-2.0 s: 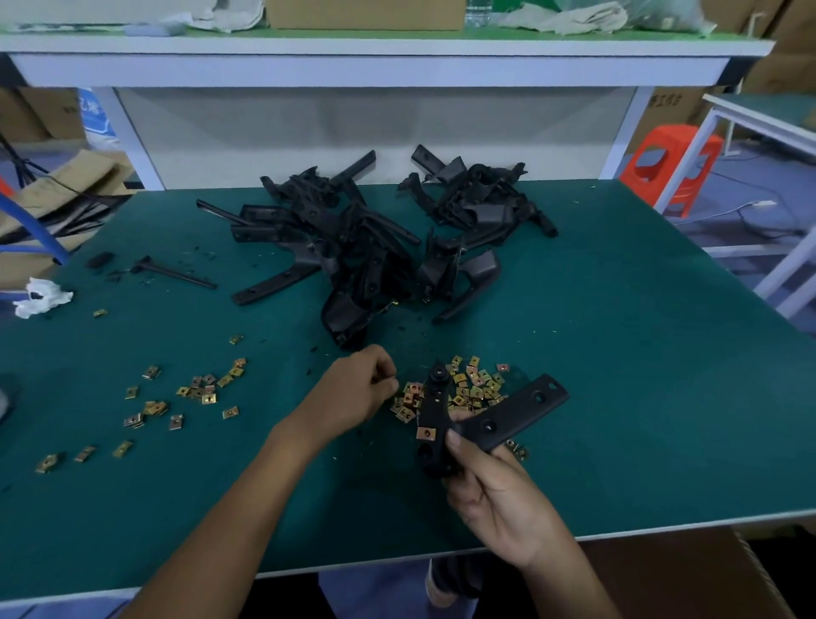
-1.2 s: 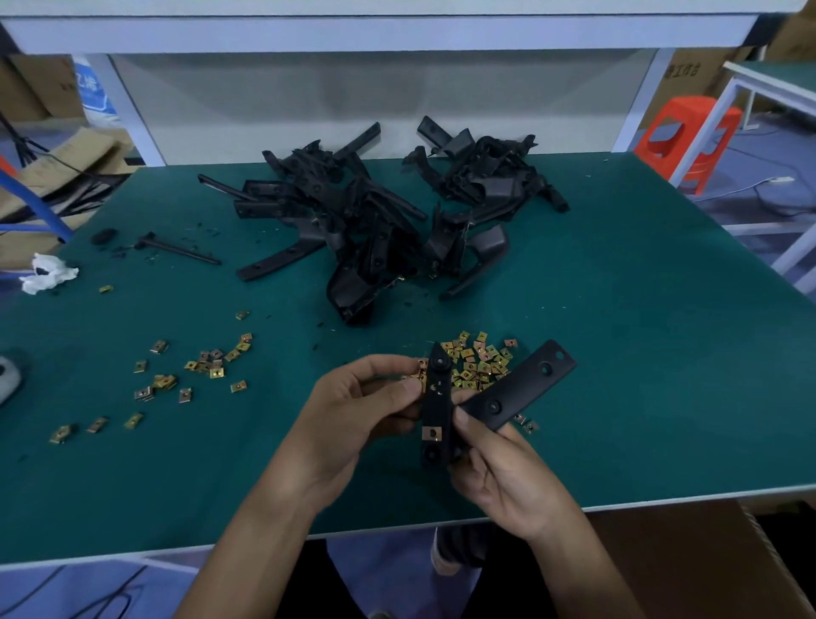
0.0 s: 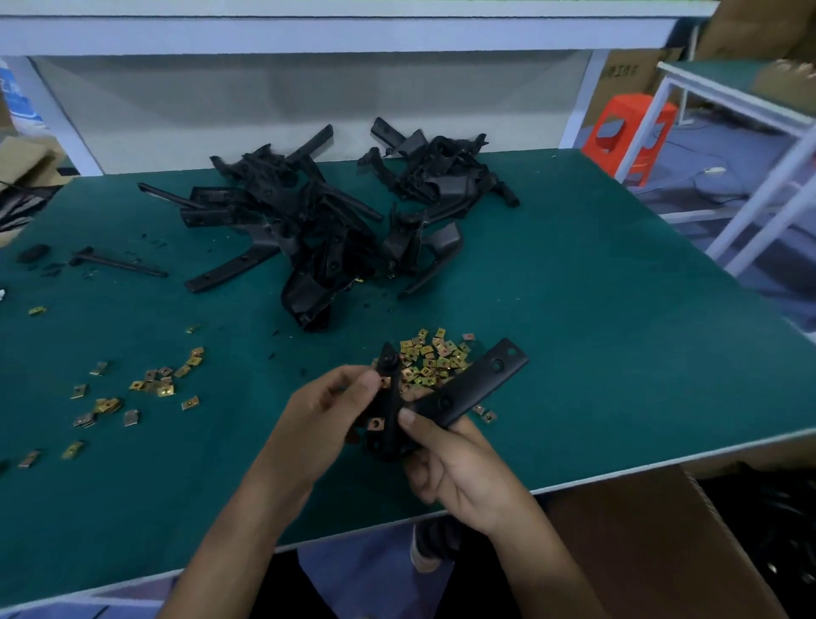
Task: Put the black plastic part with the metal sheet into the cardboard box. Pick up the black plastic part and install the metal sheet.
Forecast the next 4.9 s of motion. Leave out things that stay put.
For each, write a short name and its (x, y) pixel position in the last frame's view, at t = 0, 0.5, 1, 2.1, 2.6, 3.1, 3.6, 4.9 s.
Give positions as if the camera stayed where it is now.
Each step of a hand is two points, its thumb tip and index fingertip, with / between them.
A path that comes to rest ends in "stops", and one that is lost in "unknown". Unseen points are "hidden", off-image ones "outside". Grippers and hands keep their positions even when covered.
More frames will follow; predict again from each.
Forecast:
black plastic bracket: (433, 406) (790, 526) hidden hidden hidden hidden hidden hidden
black plastic bracket: (440, 248) (440, 248) (440, 248) (524, 231) (648, 304) (560, 379) (426, 398) (416, 411)
small brass metal clip: (384, 382) (756, 450) hidden hidden hidden hidden hidden hidden
small brass metal clip: hidden hidden hidden hidden hidden hidden (346, 412) (365, 444)
right hand: (394, 415)/(394, 412) (728, 492)/(713, 484) (714, 461)/(688, 451) (558, 279)/(544, 245) (702, 283)/(714, 300) (594, 356)/(559, 357) (443, 378)/(410, 361) (400, 416)/(400, 385)

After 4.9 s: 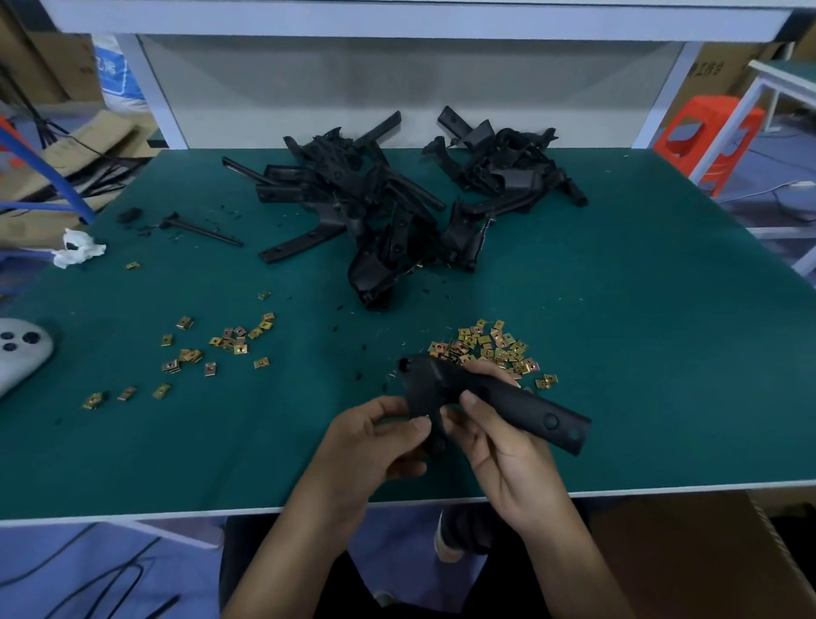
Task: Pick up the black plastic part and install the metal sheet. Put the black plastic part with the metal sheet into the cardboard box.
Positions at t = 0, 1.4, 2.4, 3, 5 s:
black plastic bracket: (478, 396) (511, 385) (507, 389) (506, 388) hidden
small brass metal clip: (427, 420) (462, 398) (456, 403) (451, 405) hidden
left hand: (426, 424)/(427, 411) (419, 335)/(421, 335) (421, 364)/(427, 358) (426, 367)/(433, 362) unknown
right hand: (463, 398)/(466, 368) (499, 380)/(494, 344) (494, 383)/(494, 346) (489, 386)/(492, 351) unknown

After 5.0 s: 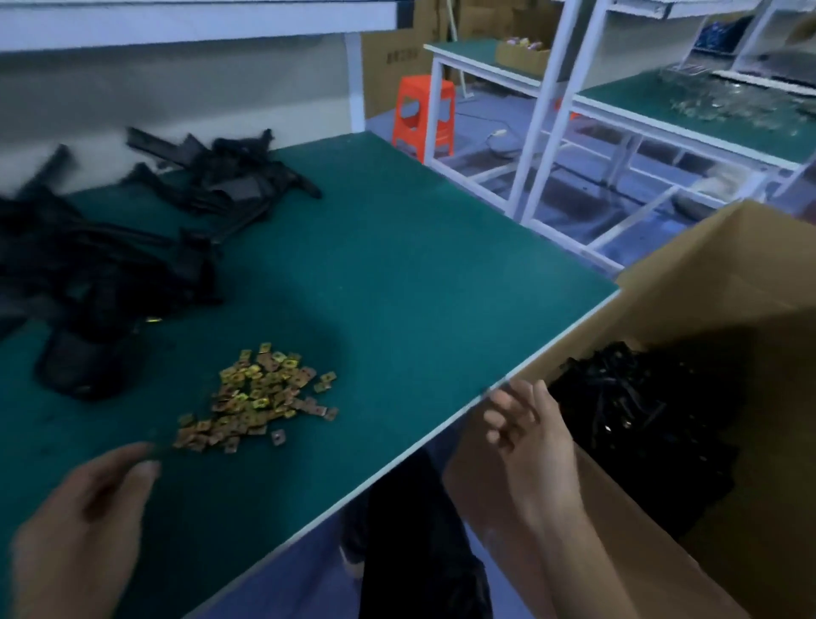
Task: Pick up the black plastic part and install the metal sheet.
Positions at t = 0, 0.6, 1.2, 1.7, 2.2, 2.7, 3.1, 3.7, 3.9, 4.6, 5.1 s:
black plastic bracket: (79, 361) (80, 342) outside (290, 395) (285, 400) (283, 403) (280, 406) (273, 410) (263, 417) (291, 397) (285, 402)
small brass metal clip: hidden (144, 475) (144, 475) (161, 469) (178, 463) (196, 457) (199, 459) (206, 476) (213, 488) (226, 444) (222, 461)

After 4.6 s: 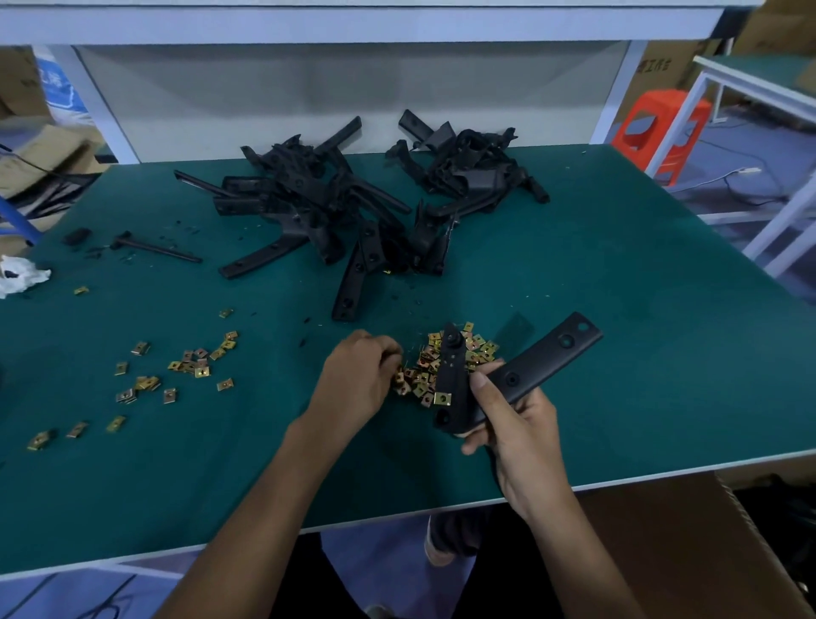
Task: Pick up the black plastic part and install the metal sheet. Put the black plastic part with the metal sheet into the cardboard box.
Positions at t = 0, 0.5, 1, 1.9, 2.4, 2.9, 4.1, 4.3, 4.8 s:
black plastic bracket: (505, 382) (497, 384) (499, 384) (490, 387) (514, 386) outside hidden hidden hidden
black plastic bracket: (358, 271) (358, 271) (358, 271) (358, 271) (358, 271) hidden (334, 250) (292, 224) (512, 351)
small brass metal clip: (442, 398) (434, 410) (439, 415) (431, 423) (447, 406) hidden hidden hidden hidden
small brass metal clip: hidden (405, 354) (429, 369) (435, 377) (455, 368) hidden hidden hidden hidden
left hand: (397, 356)/(400, 354) (396, 355)/(409, 350) (425, 369)/(443, 372) (432, 373)/(442, 387) (398, 358)/(422, 363) unknown
right hand: (475, 376)/(472, 380) (465, 383)/(468, 383) (471, 385)/(468, 380) (458, 388)/(454, 387) (483, 388)/(479, 380) outside (466, 386)/(461, 381) (462, 388)/(459, 384) (510, 375)/(489, 384)

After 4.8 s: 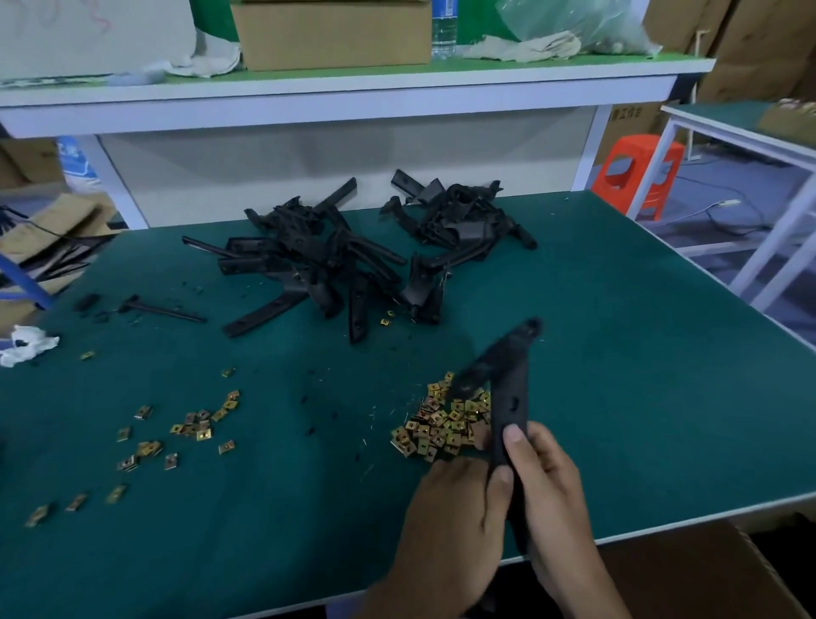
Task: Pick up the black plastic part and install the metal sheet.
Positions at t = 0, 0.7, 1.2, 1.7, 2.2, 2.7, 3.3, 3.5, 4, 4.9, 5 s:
black plastic bracket: (509, 402) (517, 420) (490, 421) (496, 425) (507, 427) (481, 432) (487, 426) (481, 430) (477, 431) (487, 426) (486, 428)
black plastic bracket: (425, 291) (425, 291) (445, 290) stops
left hand: (502, 462)/(502, 479) (424, 359)/(432, 373) (434, 327)/(435, 315) (375, 403)/(383, 396) (378, 447)/(381, 435) (374, 439)/(367, 437) (421, 455)/(425, 440) (422, 454)/(423, 437) (419, 454)/(416, 436) (361, 444)/(354, 434) (363, 447)/(359, 437)
right hand: (508, 428)/(488, 437) (550, 433)/(539, 415) (525, 439)/(521, 414) (537, 429)/(524, 413) (521, 432)/(514, 415) (499, 426)/(477, 417) (495, 428)/(483, 398) (487, 433)/(479, 400) (484, 432)/(476, 401) (496, 428)/(484, 398) (495, 429)/(482, 399)

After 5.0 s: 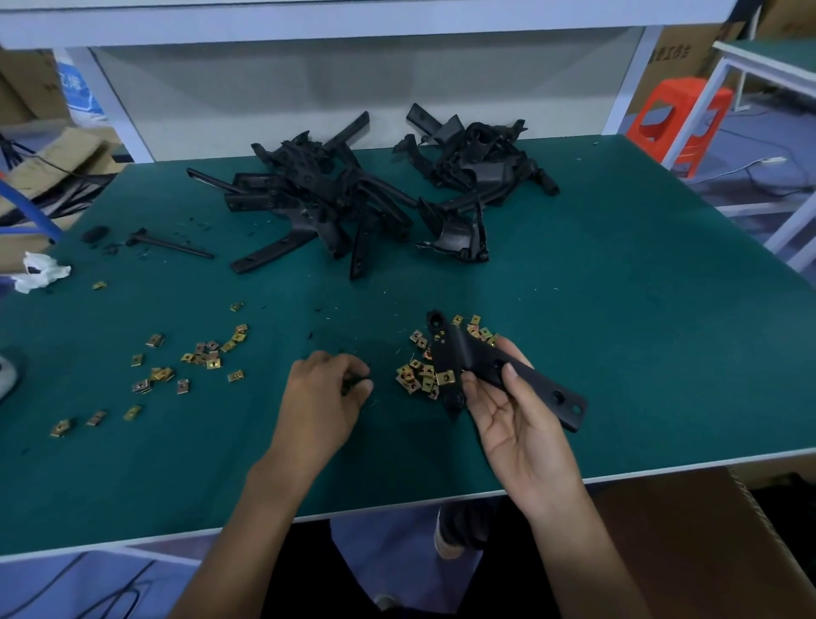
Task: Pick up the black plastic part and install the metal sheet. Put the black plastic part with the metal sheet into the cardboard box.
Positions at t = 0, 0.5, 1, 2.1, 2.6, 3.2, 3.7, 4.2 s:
black plastic bracket: (492, 366) (488, 367) (486, 370) (474, 372) (671, 420) hidden hidden hidden
black plastic bracket: (361, 243) (361, 243) (361, 243) (361, 243) (361, 243) (361, 243) (361, 243) (424, 303)
small brass metal clip: (445, 378) (441, 384) (444, 388) (422, 394) (634, 401) hidden hidden hidden
small brass metal clip: hidden (387, 351) (416, 345) (414, 354) (641, 358) hidden hidden hidden
left hand: (368, 383)/(365, 373) (377, 354)/(389, 352) (409, 355)/(424, 348) (410, 354)/(409, 341) unknown
right hand: (501, 368)/(490, 339) (497, 368)/(486, 339) (496, 370)/(485, 339) (479, 377)/(472, 348) (689, 426)/(668, 398) (550, 376)/(542, 358) (471, 377)/(464, 372) (476, 369)/(457, 379)

